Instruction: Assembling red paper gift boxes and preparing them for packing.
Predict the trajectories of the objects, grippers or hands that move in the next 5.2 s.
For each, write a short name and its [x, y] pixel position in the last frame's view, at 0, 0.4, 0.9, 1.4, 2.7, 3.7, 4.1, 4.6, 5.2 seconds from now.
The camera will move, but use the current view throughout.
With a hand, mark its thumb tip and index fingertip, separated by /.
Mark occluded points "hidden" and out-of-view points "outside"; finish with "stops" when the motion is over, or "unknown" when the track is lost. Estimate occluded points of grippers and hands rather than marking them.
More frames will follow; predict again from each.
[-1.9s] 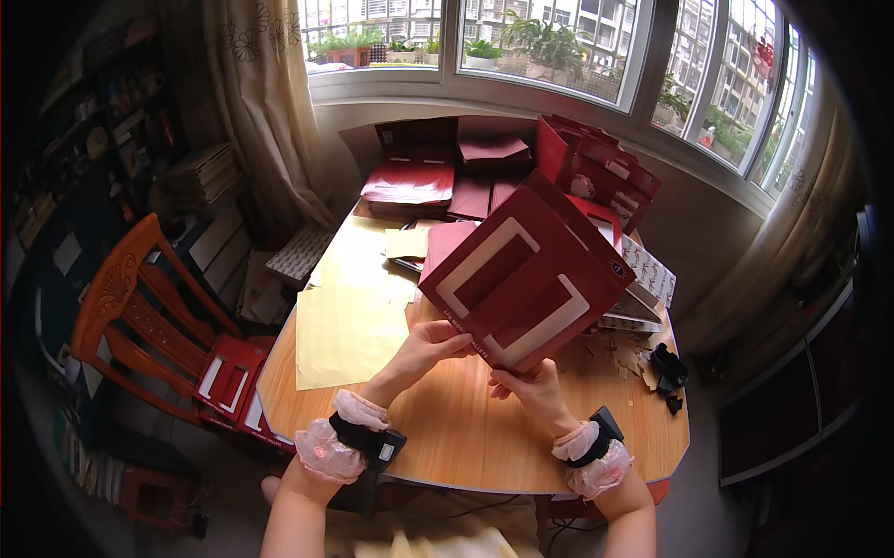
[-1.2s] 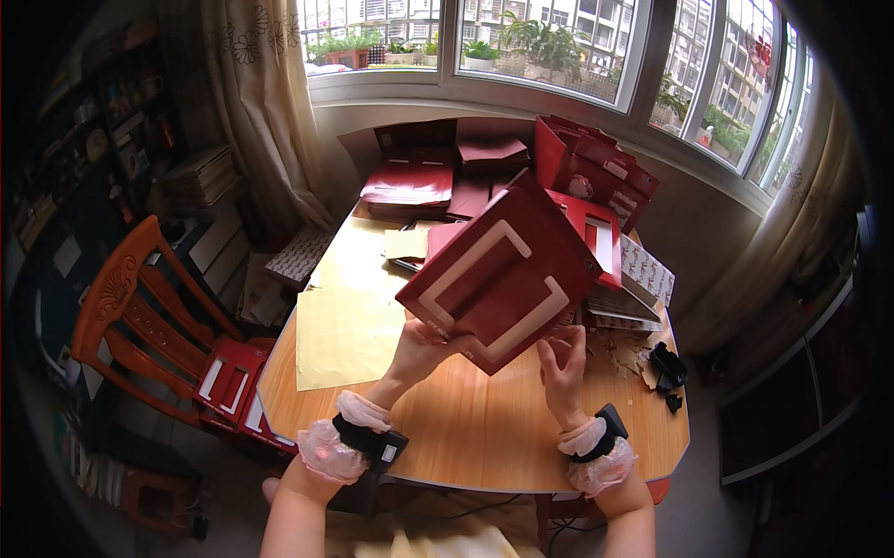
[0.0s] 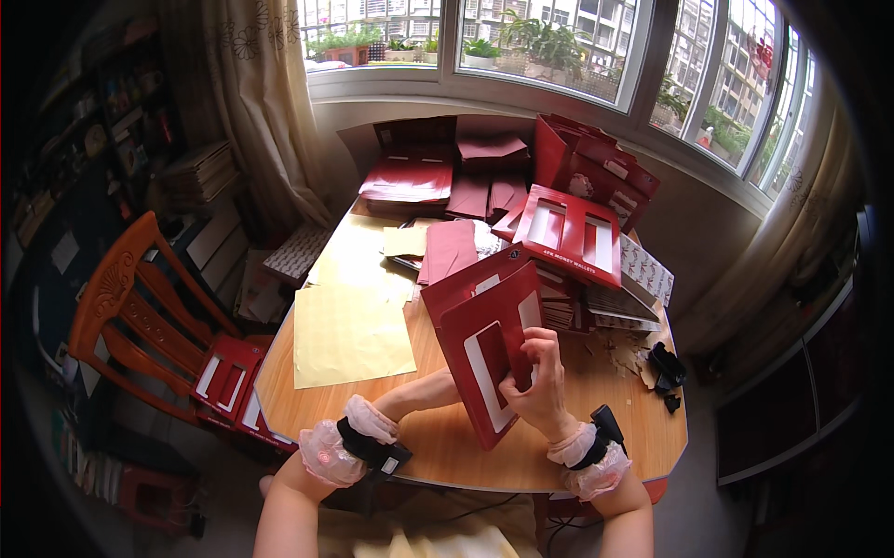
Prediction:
red windowed paper gift box: [492, 342] [481, 347] [479, 346] [478, 347] [488, 359] [489, 336] [462, 336] [464, 346] [454, 334]
left hand: [478, 381]/[499, 351] [468, 374]/[490, 346] [459, 366]/[482, 342] [453, 363]/[479, 343] [451, 345]/[462, 339] [414, 303]/[443, 309] [426, 315]/[422, 303] [431, 327]/[427, 309] [414, 307]/[414, 298]
right hand: [509, 374]/[525, 346] [503, 380]/[516, 375] [498, 380]/[512, 377] [491, 378]/[503, 370] [493, 377]/[516, 384] [560, 327]/[555, 329] [533, 349]/[536, 353] [533, 352]/[531, 341] [541, 344]/[530, 343]

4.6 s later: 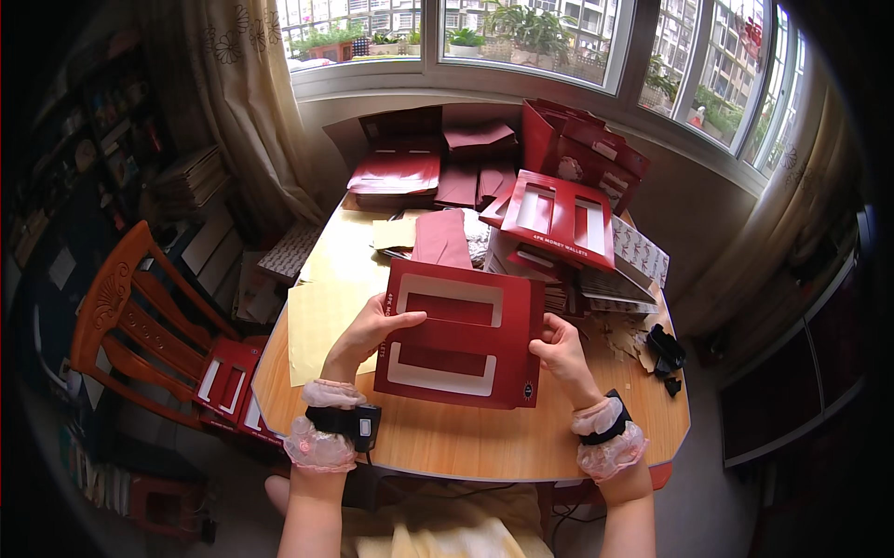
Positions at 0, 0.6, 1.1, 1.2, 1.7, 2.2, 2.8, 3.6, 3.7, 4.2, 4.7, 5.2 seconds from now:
red windowed paper gift box: [458, 335] [448, 324] [448, 312] [450, 313] [466, 326] [464, 342] [480, 376] [475, 382] [474, 382] [468, 385] [430, 273] [511, 271]
left hand: [424, 317]/[419, 299] [405, 298]/[407, 289] [397, 290]/[402, 282] [399, 293]/[404, 285] [423, 316]/[420, 295] [430, 331]/[430, 308] [457, 365]/[462, 347] [450, 364]/[454, 354] [451, 363]/[455, 353] [447, 366]/[452, 351] [380, 277]/[385, 268] [451, 304]/[453, 279]
right hand: [528, 338]/[526, 327] [536, 330]/[525, 329] [595, 311]/[595, 309] [599, 309]/[604, 309] [529, 325]/[524, 322] [521, 342]/[535, 315] [486, 391]/[472, 357] [459, 392]/[464, 380] [459, 393]/[465, 380] [457, 401]/[465, 386] [531, 333]/[548, 306] [515, 339]/[510, 352]

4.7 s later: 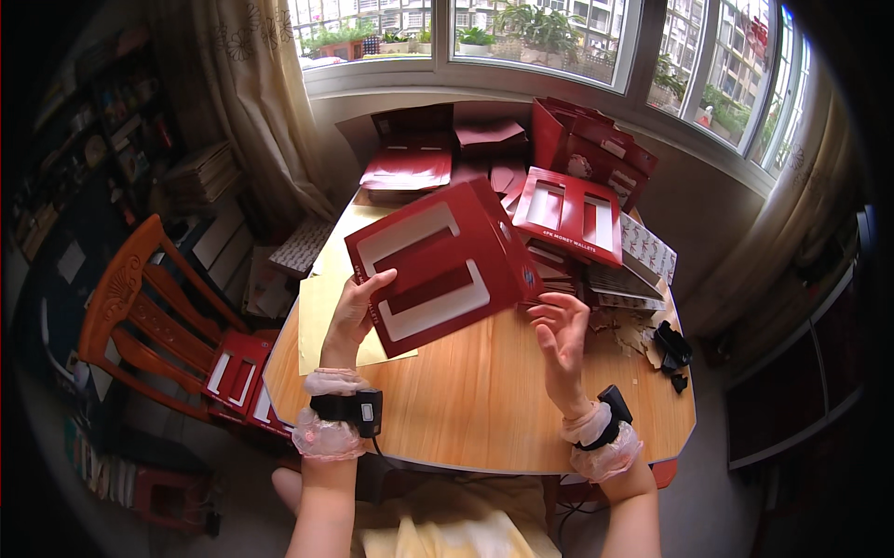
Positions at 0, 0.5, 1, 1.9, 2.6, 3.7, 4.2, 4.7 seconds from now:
red windowed paper gift box: [440, 268] [519, 266] [489, 284] [486, 288] [567, 228] [570, 204] stops
pale yellow paper sheet: [324, 324] [324, 324] [324, 324] [353, 321] [322, 298] [356, 303] stops
left hand: [391, 271]/[395, 263] [460, 298]/[462, 274] [338, 326]/[291, 301] [329, 338]/[284, 303] [276, 304]/[260, 283] [291, 299]/[279, 284] [226, 385]/[219, 378] [274, 412]/[284, 416]
right hand: [539, 325]/[555, 299] [523, 332]/[518, 346] [505, 342]/[497, 346] [503, 343]/[497, 348] [624, 251]/[613, 247] [573, 266]/[570, 259] [524, 310]/[518, 307] [507, 325]/[500, 324]

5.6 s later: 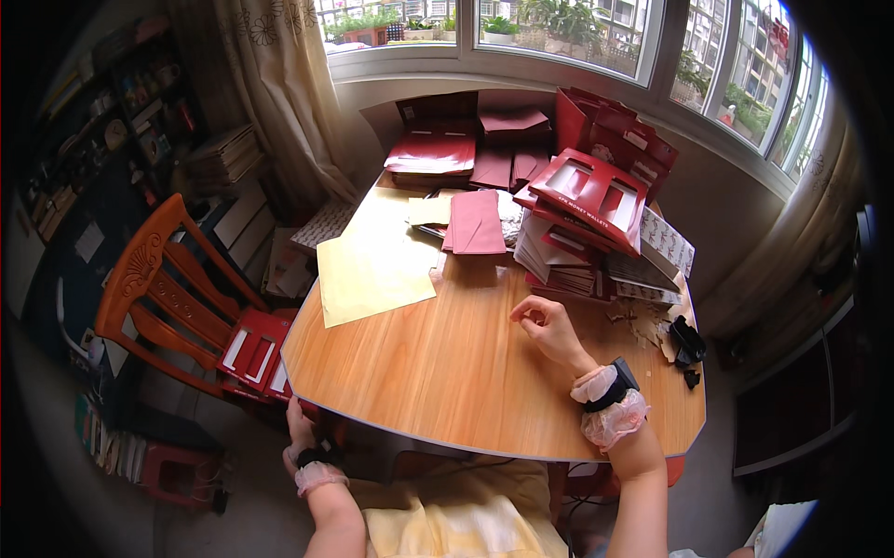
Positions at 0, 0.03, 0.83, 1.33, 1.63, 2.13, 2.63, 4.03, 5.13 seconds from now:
red windowed paper gift box: [282, 382] [282, 382] [214, 357] [322, 240] [405, 222] [433, 224] [430, 230] [503, 282] [508, 330]
left hand: [294, 395]/[305, 386] [293, 395]/[305, 386] [219, 389]/[222, 397] [318, 282]/[306, 281] [406, 248]/[387, 240] [436, 263]/[405, 249] [413, 266]/[392, 250] [440, 263]/[446, 260] [482, 317]/[481, 306]
right hand: [518, 318]/[513, 317] [518, 318]/[513, 317] [512, 322]/[505, 320] [517, 323]/[509, 321] [515, 323]/[507, 321] [504, 319]/[500, 316] [501, 320]/[496, 320] [565, 274]/[561, 268] [504, 341]/[498, 307]

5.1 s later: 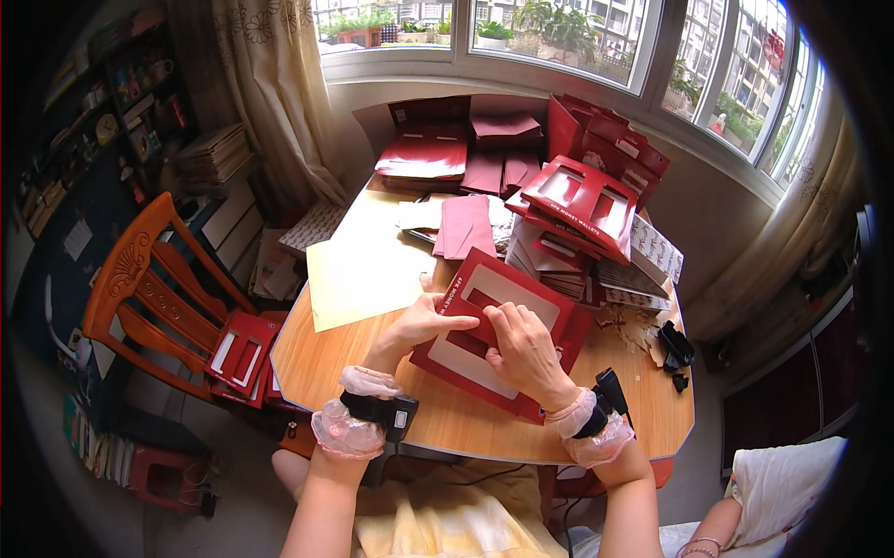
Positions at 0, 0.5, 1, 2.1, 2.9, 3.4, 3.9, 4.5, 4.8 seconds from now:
red windowed paper gift box: [500, 335] [497, 340] [494, 346] [487, 339] [488, 348] stops
left hand: [475, 322]/[473, 311] [476, 325]/[473, 314] [477, 334]/[477, 325] [465, 325]/[467, 316] [462, 336]/[436, 300] [466, 336]/[466, 324] [469, 329]/[469, 320] [453, 345]/[465, 327] [449, 338]/[464, 324]
right hand: [496, 346]/[491, 312] [504, 347]/[497, 321] [500, 352]/[491, 328] [482, 351]/[492, 339] [476, 352]/[484, 342] [475, 353]/[482, 343] [483, 349]/[488, 342] [480, 347]/[479, 341] [483, 341]/[483, 337]

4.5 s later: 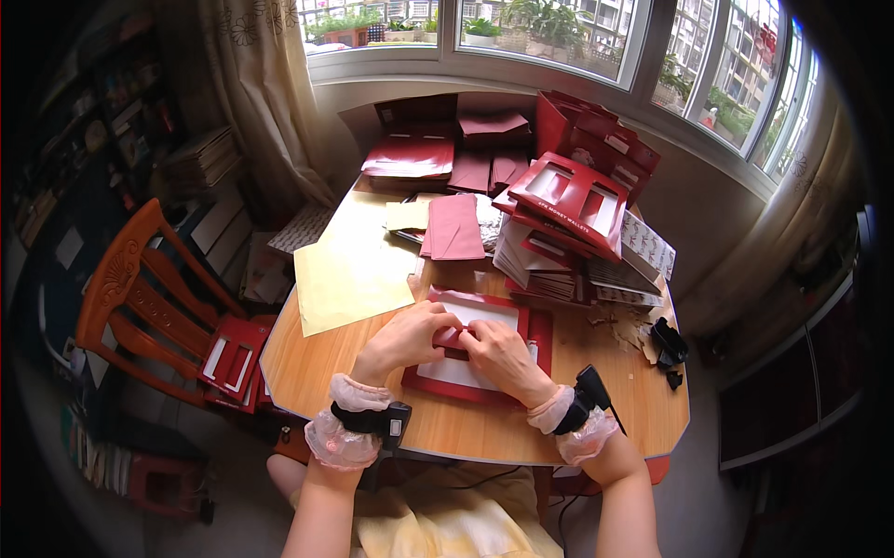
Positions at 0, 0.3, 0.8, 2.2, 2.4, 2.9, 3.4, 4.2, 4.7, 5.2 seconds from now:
left hand: [443, 347]/[455, 328] [439, 340]/[454, 326] [440, 347]/[451, 328] [456, 347]/[456, 335] [456, 346]/[455, 333] [456, 346]/[452, 335] [455, 348]/[452, 339] [457, 360]/[452, 335] [445, 351]/[456, 327] [453, 365]/[461, 338]
right hand: [471, 348]/[470, 342] [474, 342]/[474, 338] [471, 356]/[477, 341] [467, 356]/[470, 347] [463, 356]/[466, 345] [465, 365]/[470, 350] [472, 361]/[479, 348] [489, 363]/[484, 332] [496, 356]/[485, 331] [494, 363]/[477, 335]

